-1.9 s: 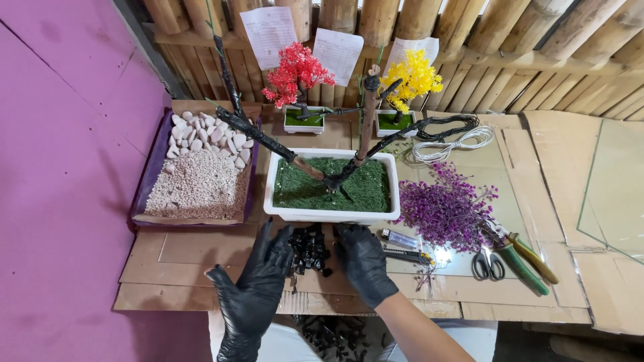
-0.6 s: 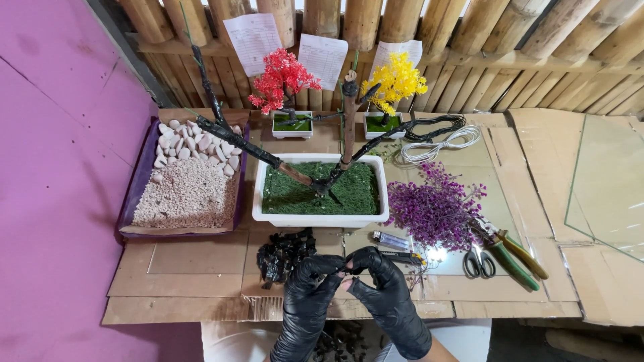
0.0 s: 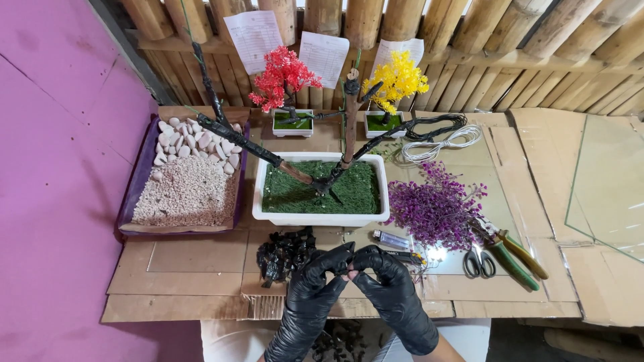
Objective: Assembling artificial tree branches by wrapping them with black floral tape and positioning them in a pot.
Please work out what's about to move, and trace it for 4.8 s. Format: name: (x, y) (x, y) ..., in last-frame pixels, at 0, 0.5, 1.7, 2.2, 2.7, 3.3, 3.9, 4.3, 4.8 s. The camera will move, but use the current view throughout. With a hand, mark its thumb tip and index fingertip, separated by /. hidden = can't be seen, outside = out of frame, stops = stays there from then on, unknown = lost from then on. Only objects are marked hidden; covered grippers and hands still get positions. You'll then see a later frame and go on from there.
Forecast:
black floral tape strip: (348, 269) (344, 278) (334, 279) (342, 272) (346, 272) (356, 271) (353, 268) (342, 261) (341, 267)
left hand: (350, 279)/(348, 250) (342, 285)/(340, 274) (317, 282)/(335, 279) (336, 283)/(339, 256) (338, 282)/(334, 275) (344, 284)/(342, 279) (346, 280)/(345, 275) (334, 269)/(338, 264) (334, 271)/(339, 265)
right hand: (351, 276)/(351, 273) (352, 285)/(353, 281) (349, 285)/(351, 279) (355, 279)/(353, 266) (355, 280)/(353, 268) (368, 275)/(370, 262) (365, 271)/(360, 256) (362, 276)/(358, 261) (351, 274)/(351, 259)

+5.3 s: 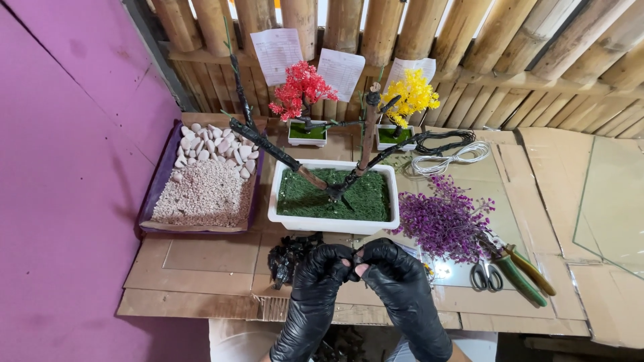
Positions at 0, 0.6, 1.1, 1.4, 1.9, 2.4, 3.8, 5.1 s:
black floral tape strip: (353, 268) (355, 270) (358, 257) (356, 264) (352, 262) (351, 260) (343, 232) (339, 236)
left hand: (346, 267)/(350, 260) (348, 272)/(350, 267) (351, 271)/(353, 257) (349, 270)/(352, 265) (337, 265)/(339, 259) (325, 262)/(329, 255) (234, 232)/(234, 224) (203, 235)/(203, 229)
right hand: (362, 271)/(361, 260) (360, 277)/(363, 269) (365, 270)/(365, 259) (360, 269)/(364, 263) (367, 264)/(365, 253) (375, 266)/(376, 254) (447, 238)/(451, 227) (471, 235)/(477, 230)

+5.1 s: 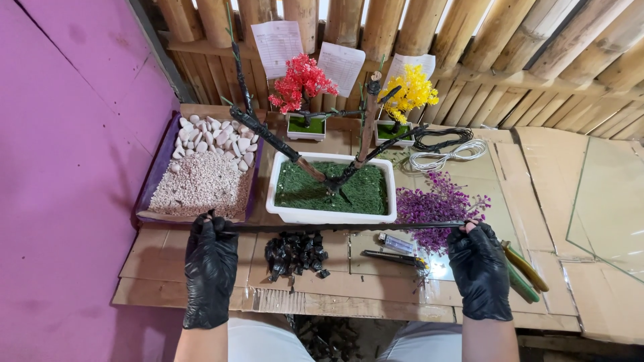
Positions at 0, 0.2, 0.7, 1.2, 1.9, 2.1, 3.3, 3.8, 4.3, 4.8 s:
black floral tape strip: (342, 227) (345, 226) (346, 227) (373, 225) (381, 223) (378, 221) (406, 198) (413, 190) (396, 184) (389, 193)
left hand: (207, 223)/(208, 217) (217, 224)/(218, 215) (257, 226)/(252, 211) (365, 235)/(365, 219) (364, 238)/(372, 234) (366, 230)/(373, 252) (330, 220)/(337, 210) (339, 194)/(346, 186) (386, 182)/(394, 161) (382, 197)/(383, 173)
right hand: (472, 230)/(478, 225) (473, 227)/(481, 223) (426, 213)/(431, 196) (395, 225)/(393, 205) (413, 214)/(408, 206) (402, 205)/(400, 205) (505, 177)/(503, 173) (517, 191)/(513, 187) (393, 204)/(404, 157) (389, 203)/(393, 194)

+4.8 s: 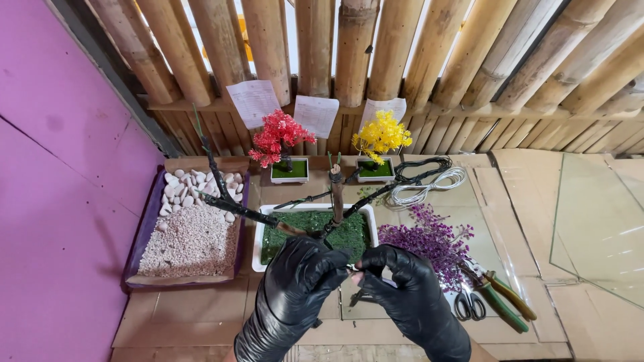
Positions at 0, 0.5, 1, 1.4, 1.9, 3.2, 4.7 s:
black floral tape strip: (354, 274) (354, 301) (348, 307) (348, 316) (370, 334) (363, 331) (337, 318)
left hand: (348, 278)/(345, 256) (336, 290)/(337, 277) (330, 299)/(331, 287) (335, 304)/(339, 298) (321, 275)/(326, 264) (315, 311)/(320, 285) (252, 284)/(268, 272)
right hand: (355, 282)/(358, 272) (351, 294)/(349, 286) (349, 300)/(342, 290) (350, 309)/(350, 305) (378, 287)/(372, 281) (351, 301)/(349, 290) (361, 303)/(368, 302)

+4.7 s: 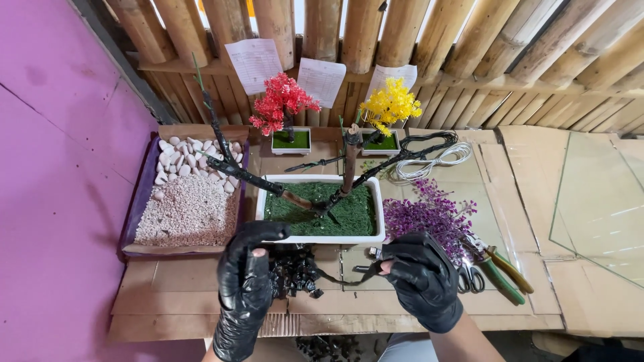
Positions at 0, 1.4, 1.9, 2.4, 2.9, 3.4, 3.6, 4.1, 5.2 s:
black floral tape strip: (352, 282) (362, 260) (366, 261) (364, 255) (355, 238) (371, 237) (380, 230) (381, 244) (368, 263)
left hand: (267, 246)/(283, 234) (344, 269)/(339, 257) (344, 268)/(340, 261) (332, 267)/(334, 259) (308, 252)/(314, 237) (303, 257)/(309, 250) (300, 260)/(313, 249) (305, 255)/(310, 242) (355, 263)/(360, 258)
right hand: (376, 267)/(385, 266) (386, 252)/(393, 252) (394, 248)/(401, 252) (401, 243)/(406, 241) (401, 234)/(407, 225) (448, 218)/(445, 210) (459, 215)/(453, 212) (458, 239)/(450, 239) (366, 280)/(367, 229)

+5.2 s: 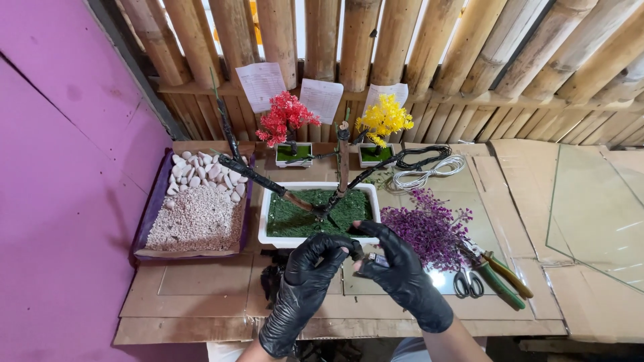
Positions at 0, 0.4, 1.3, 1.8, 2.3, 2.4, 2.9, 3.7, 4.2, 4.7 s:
black floral tape strip: (356, 253) (340, 249) (327, 249) (310, 243) (297, 257) (300, 258) (324, 262) (339, 267) (337, 272) (342, 280)
left hand: (345, 254)/(349, 249) (329, 249)/(335, 240) (309, 247)/(311, 238) (274, 239)/(277, 226) (233, 244)/(232, 213) (246, 242)/(255, 215) (323, 243)/(329, 253) (333, 253)/(335, 262) (330, 264)/(332, 276) (332, 271)/(334, 279)
right hand: (355, 270)/(356, 224) (346, 260)/(345, 251) (345, 260)/(342, 256) (346, 257)/(342, 254) (339, 260)/(332, 260) (337, 261)/(330, 260) (337, 260)/(333, 255) (345, 262)/(342, 260) (345, 271)/(342, 274) (345, 275)/(342, 274)

